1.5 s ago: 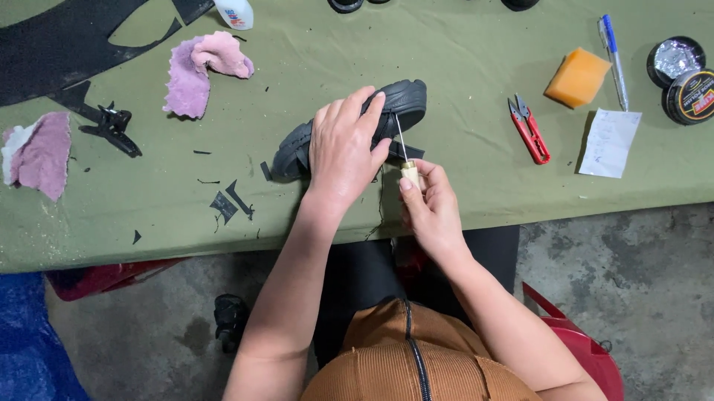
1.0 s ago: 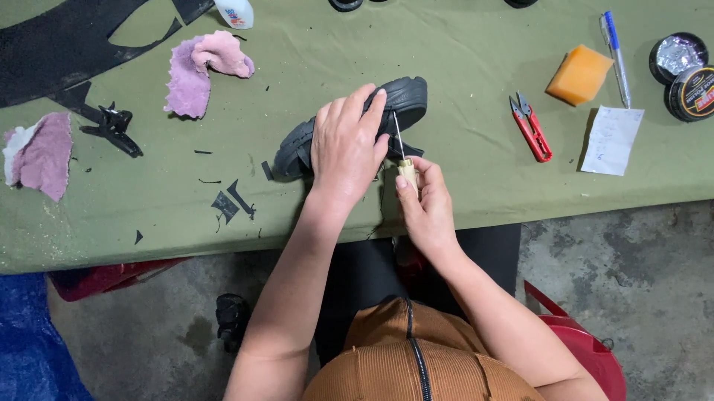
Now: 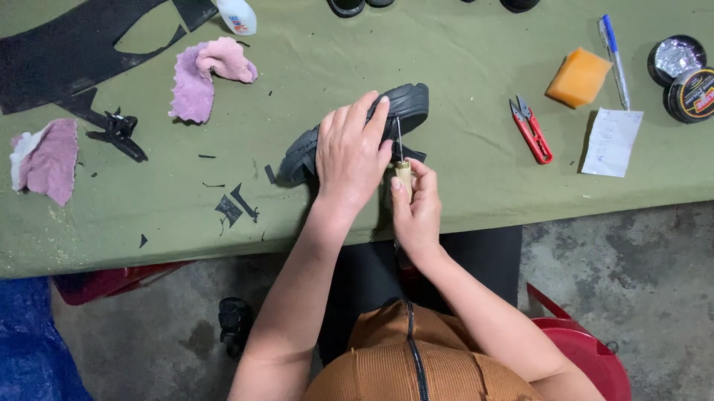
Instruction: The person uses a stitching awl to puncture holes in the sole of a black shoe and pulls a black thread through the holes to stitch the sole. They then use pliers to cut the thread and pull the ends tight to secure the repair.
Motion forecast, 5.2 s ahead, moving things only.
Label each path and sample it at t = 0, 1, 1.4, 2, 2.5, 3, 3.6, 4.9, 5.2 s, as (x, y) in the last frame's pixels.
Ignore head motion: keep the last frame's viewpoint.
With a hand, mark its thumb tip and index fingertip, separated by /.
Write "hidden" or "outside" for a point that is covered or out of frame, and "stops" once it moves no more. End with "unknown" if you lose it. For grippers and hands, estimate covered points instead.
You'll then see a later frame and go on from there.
black chunky-soled sandal: (356, 136) (351, 123) (349, 123) (349, 125) (346, 124) (342, 120) (341, 120) (345, 132) (351, 140)
wooden-handled stitching awl: (403, 172) (401, 151) (402, 149) (402, 148) (398, 145) (398, 139) (398, 135) (399, 142) (405, 149)
left hand: (386, 140)/(384, 102) (382, 125)/(377, 89) (381, 124)/(376, 89) (383, 128)/(376, 92) (380, 126)/(373, 89) (378, 120)/(369, 83) (375, 116)/(366, 82) (382, 131)/(372, 95) (386, 138)/(378, 103)
right hand: (399, 179)/(409, 159) (396, 160)/(410, 140) (398, 158)/(407, 136) (398, 160)/(409, 139) (393, 153)/(398, 137) (396, 146)/(397, 129) (396, 140)/(397, 125) (402, 143)/(396, 137) (402, 158)/(409, 141)

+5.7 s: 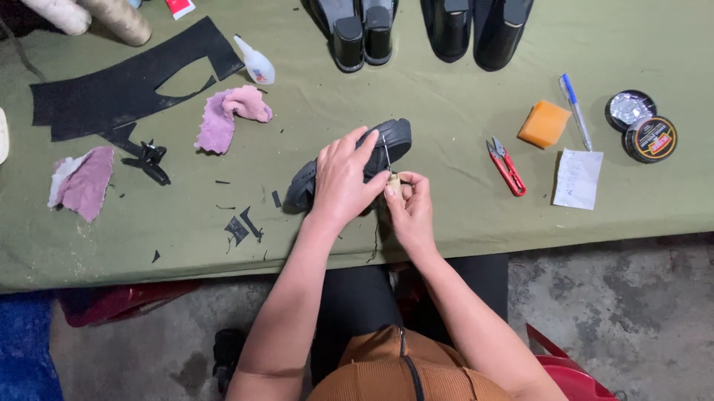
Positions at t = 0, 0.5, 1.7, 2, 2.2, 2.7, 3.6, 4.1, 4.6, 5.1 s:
left hand: (385, 175)/(373, 133) (371, 156)/(367, 130) (376, 161)/(372, 130) (376, 163)/(375, 133) (376, 163)/(376, 136) (376, 160)/(375, 136) (376, 154)/(376, 142) (375, 154)/(375, 141) (369, 150)/(369, 131) (368, 145)/(362, 128)
right hand: (392, 189)/(403, 177) (393, 186)/(400, 181) (395, 181)/(386, 188) (393, 183)/(381, 188) (393, 186)/(387, 194) (391, 184)/(385, 196) (389, 190)/(378, 199) (390, 193)/(397, 200) (392, 186)/(401, 186) (388, 180)/(386, 187)

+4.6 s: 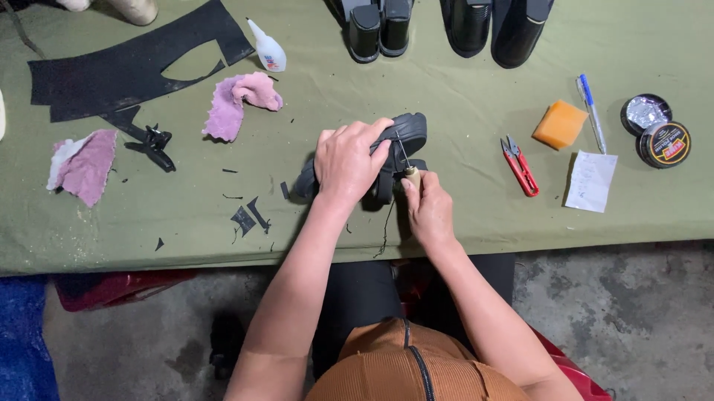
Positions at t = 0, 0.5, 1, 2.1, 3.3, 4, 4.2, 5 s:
wooden-handled stitching awl: (412, 175) (406, 172) (408, 172) (413, 186) stops
black thread: (386, 224) (386, 224) (386, 224) (386, 224) (386, 224) (434, 168) (427, 160) (422, 157)
right hand: (406, 181)/(414, 181) (404, 174)/(400, 182) (403, 176)/(401, 182) (413, 185)/(425, 179) (407, 161)/(409, 160) (428, 152)/(431, 150) (419, 137)/(421, 135) (418, 133)/(423, 130)

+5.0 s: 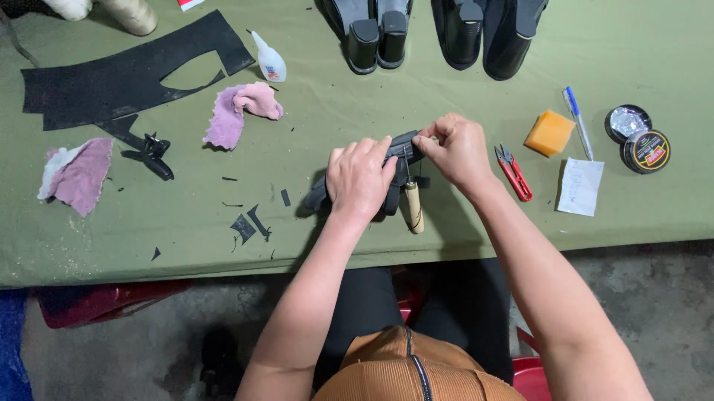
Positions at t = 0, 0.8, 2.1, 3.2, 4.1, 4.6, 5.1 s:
black chunky-soled sandal: (367, 175) (368, 179) (370, 165) (395, 159) (395, 157) (375, 160) (374, 161)
wooden-handled stitching awl: (411, 193) (411, 193) (405, 180) (412, 172) stops
black thread: (422, 165) (409, 187) (400, 163) (409, 162) (407, 158) stops
left hand: (393, 161)/(387, 140) (395, 163)/(389, 141) (387, 150)/(395, 148) (402, 144)/(410, 142) (408, 145)/(415, 138) (391, 149)/(396, 144) (385, 148)/(389, 144)
right hand: (418, 142)/(423, 139) (412, 179)/(414, 173) (400, 199)/(414, 187) (411, 190)/(419, 180) (415, 197)/(424, 181) (425, 204)/(434, 184) (416, 145)/(415, 153)

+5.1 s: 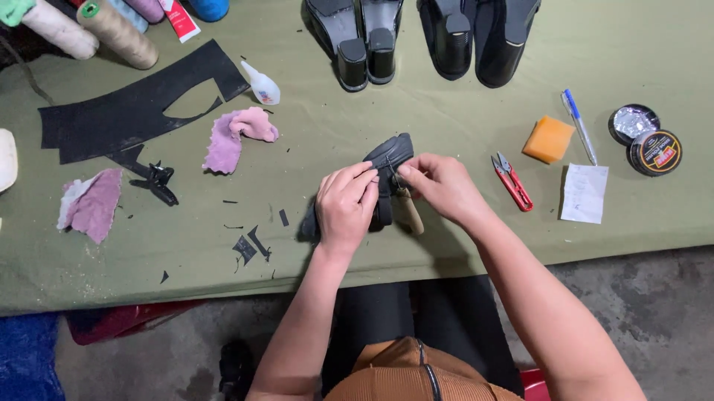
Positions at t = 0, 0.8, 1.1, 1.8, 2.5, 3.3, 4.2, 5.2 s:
black thread: (398, 178) hidden hidden (413, 179) (413, 179) (413, 179) (411, 184) (400, 182)
left hand: (372, 175)/(376, 172) (375, 194)/(382, 187) (379, 164)/(376, 142) (374, 167)/(370, 142) (374, 166)/(370, 143) (385, 179)/(361, 145) (388, 189)/(370, 150) (385, 195)/(369, 158)
right hand: (404, 169)/(404, 177) (403, 218)/(411, 198) (401, 215)/(409, 202) (402, 208)/(405, 200) (401, 206)/(411, 196) (395, 204)/(398, 193) (408, 197)/(413, 187) (394, 178)/(412, 172)

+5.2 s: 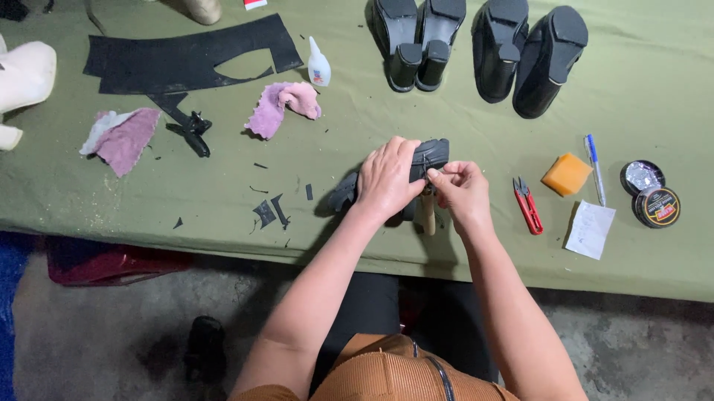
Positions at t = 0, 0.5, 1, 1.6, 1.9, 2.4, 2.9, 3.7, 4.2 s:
black thread: (433, 178) (432, 180) (434, 178) (437, 176) (426, 173) (416, 161) (412, 158) stops
left hand: (421, 184)/(416, 146) (421, 183)/(415, 146) (419, 186)/(416, 146) (419, 167)/(416, 163) (417, 165)/(417, 163) (404, 149)/(410, 149) (400, 145)/(408, 142) (402, 155)/(405, 150) (404, 145)/(409, 146)
right hand: (432, 171)/(447, 171) (433, 180)/(433, 177) (425, 175)/(430, 178) (428, 166)/(429, 165) (429, 211)/(442, 203) (413, 207)/(430, 204) (428, 207)/(437, 200) (416, 205)/(431, 201) (418, 208)/(432, 204)

